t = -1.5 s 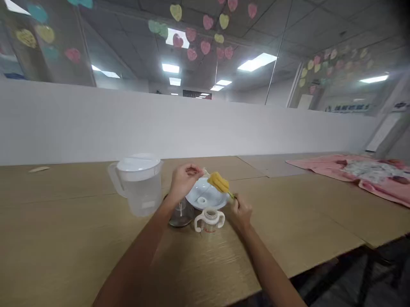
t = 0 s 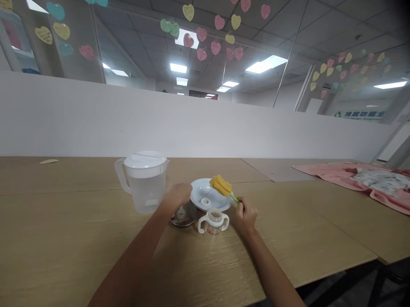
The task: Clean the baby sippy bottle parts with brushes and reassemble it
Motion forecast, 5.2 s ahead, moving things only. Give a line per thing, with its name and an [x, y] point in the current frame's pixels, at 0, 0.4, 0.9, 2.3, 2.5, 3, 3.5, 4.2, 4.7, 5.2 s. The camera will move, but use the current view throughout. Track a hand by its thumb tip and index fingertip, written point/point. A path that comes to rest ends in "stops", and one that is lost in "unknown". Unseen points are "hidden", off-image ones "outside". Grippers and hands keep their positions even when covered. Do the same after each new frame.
yellow sponge brush with green handle: [227, 190] [226, 190] [225, 190] [231, 190] [234, 184] [242, 173] [243, 178] [227, 197] [238, 189] hidden
clear baby bottle with white handles: [213, 223] [213, 223] [213, 223] [213, 223] [213, 223] [220, 214] [203, 178] [204, 186] [203, 179] [228, 225]
right hand: [242, 204]/[235, 203] [241, 204]/[235, 202] [241, 204]/[234, 201] [246, 203]/[240, 202] [245, 200]/[241, 195] [246, 194]/[243, 188] [250, 190]/[243, 202] [240, 200]/[237, 199] [254, 200]/[250, 201] unknown

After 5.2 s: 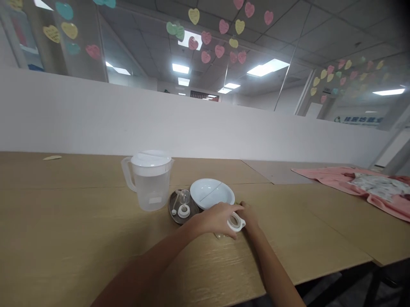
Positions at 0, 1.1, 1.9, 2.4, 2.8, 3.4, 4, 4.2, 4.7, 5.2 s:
clear baby bottle with white handles: [230, 224] [215, 220] stops
clear nipple with weighted straw: [176, 202] [178, 201] [212, 171] [214, 170] [213, 172] [213, 171] [218, 177] [218, 177] [213, 168] [208, 162]
thin wire straw brush: [211, 191] [213, 191] [229, 143] [226, 143] [229, 143] [232, 148] [226, 164] [224, 165] [220, 158] [245, 157]
left hand: [238, 241]/[248, 209] [183, 194]/[184, 196] [215, 173]/[216, 175] [216, 174]/[217, 175] [216, 174]/[216, 176] [214, 176]/[219, 176] [220, 180]/[223, 183] [221, 179]/[224, 182] [215, 169]/[217, 171] [214, 165]/[217, 168]

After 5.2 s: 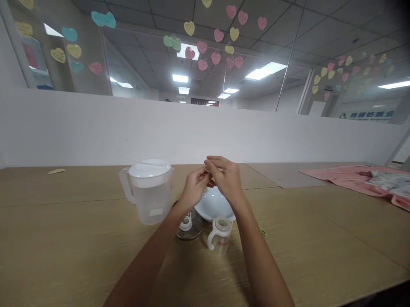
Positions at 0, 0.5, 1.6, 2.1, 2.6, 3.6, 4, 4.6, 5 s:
white screw collar ring: [186, 223] [186, 223] [186, 223] [186, 223] [186, 223] [190, 189] [192, 190] [200, 190] [177, 202]
clear nipple with weighted straw: [208, 171] [219, 185] [207, 180] [212, 192] [215, 195] [213, 190] [223, 195] [204, 191] [182, 187]
thin wire straw brush: [248, 163] [287, 159] hidden hidden hidden hidden hidden hidden hidden
left hand: [215, 172]/[219, 175] [220, 187]/[223, 191] [211, 183]/[208, 181] [186, 211]/[178, 211] [189, 221]/[189, 218] [189, 181]/[190, 186] [191, 181]/[191, 185] [205, 178]/[208, 185] [189, 162]/[185, 180]
right hand: [208, 162]/[203, 169] [330, 146]/[315, 143] [208, 185]/[205, 185] [215, 190]/[212, 191] [218, 200]/[214, 200] [220, 201]/[207, 191] [222, 204]/[213, 197] [187, 196]/[189, 174] [164, 197]/[182, 162]

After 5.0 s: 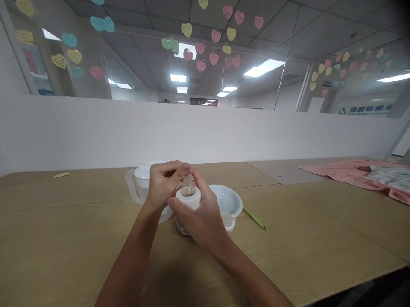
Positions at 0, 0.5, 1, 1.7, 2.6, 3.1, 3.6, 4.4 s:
white screw collar ring: [188, 199] [236, 196] [227, 217] stops
clear nipple with weighted straw: [188, 186] [240, 189] [227, 211] [227, 212] [227, 209] [228, 210] stops
left hand: [195, 163]/[191, 180] [226, 191]/[232, 186] [226, 235]/[221, 210] [227, 238]/[221, 211] [231, 235]/[222, 209] [232, 235]/[224, 208] [231, 235]/[220, 208] [232, 235]/[220, 209]
right hand: [172, 195]/[187, 163] [233, 195]/[229, 188] [222, 212]/[221, 209] [227, 212]/[224, 211] [233, 211]/[231, 199] [232, 214]/[226, 203] unknown

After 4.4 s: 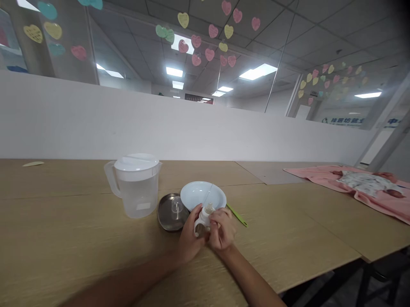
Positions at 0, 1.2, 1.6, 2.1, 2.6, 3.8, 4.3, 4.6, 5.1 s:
clear dome bottle cap: [177, 206] [177, 206] [177, 206] [179, 207] [205, 206] [207, 211] stops
left hand: [212, 232]/[203, 206] [207, 234]/[206, 207] [206, 234]/[208, 208] [181, 207]/[183, 196] [204, 207]/[207, 195] [206, 226]/[203, 202] [204, 225]/[203, 202] [205, 223]/[203, 202] [205, 228]/[202, 204]
right hand: [216, 220]/[210, 218] [205, 217]/[208, 212] [206, 217]/[209, 211] [207, 216]/[210, 210] [204, 218]/[215, 199] [203, 221]/[211, 201] [202, 220]/[211, 201] [203, 220]/[211, 201] [211, 216]/[211, 200]

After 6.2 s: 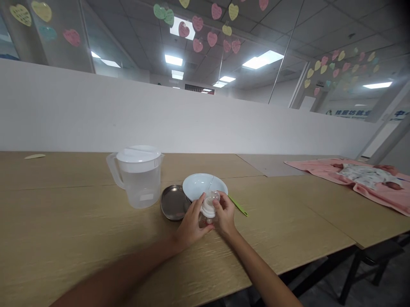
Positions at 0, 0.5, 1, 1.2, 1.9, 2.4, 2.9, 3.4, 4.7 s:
white screw collar ring: [208, 208] [212, 213] [210, 207] [211, 206] [210, 205] [210, 206] [217, 203] [214, 197] [220, 180]
clear nipple with weighted straw: hidden [215, 206] [211, 200] [211, 199] [211, 200] [212, 200] [219, 198] [215, 192] [221, 175]
clear dome bottle cap: [213, 200] hidden [226, 194] [197, 186] stops
left hand: [211, 225]/[205, 194] [213, 228]/[212, 202] [211, 225]/[209, 197] [211, 224]/[209, 197] [212, 227]/[204, 192] [210, 224]/[206, 197] stops
right hand: [212, 200]/[212, 195] [223, 216]/[232, 196] [220, 196]/[223, 185] [221, 196]/[216, 196] [206, 208]/[209, 201] [214, 205]/[212, 191] [214, 208]/[220, 191] [209, 203]/[210, 189] [215, 180]/[219, 173]

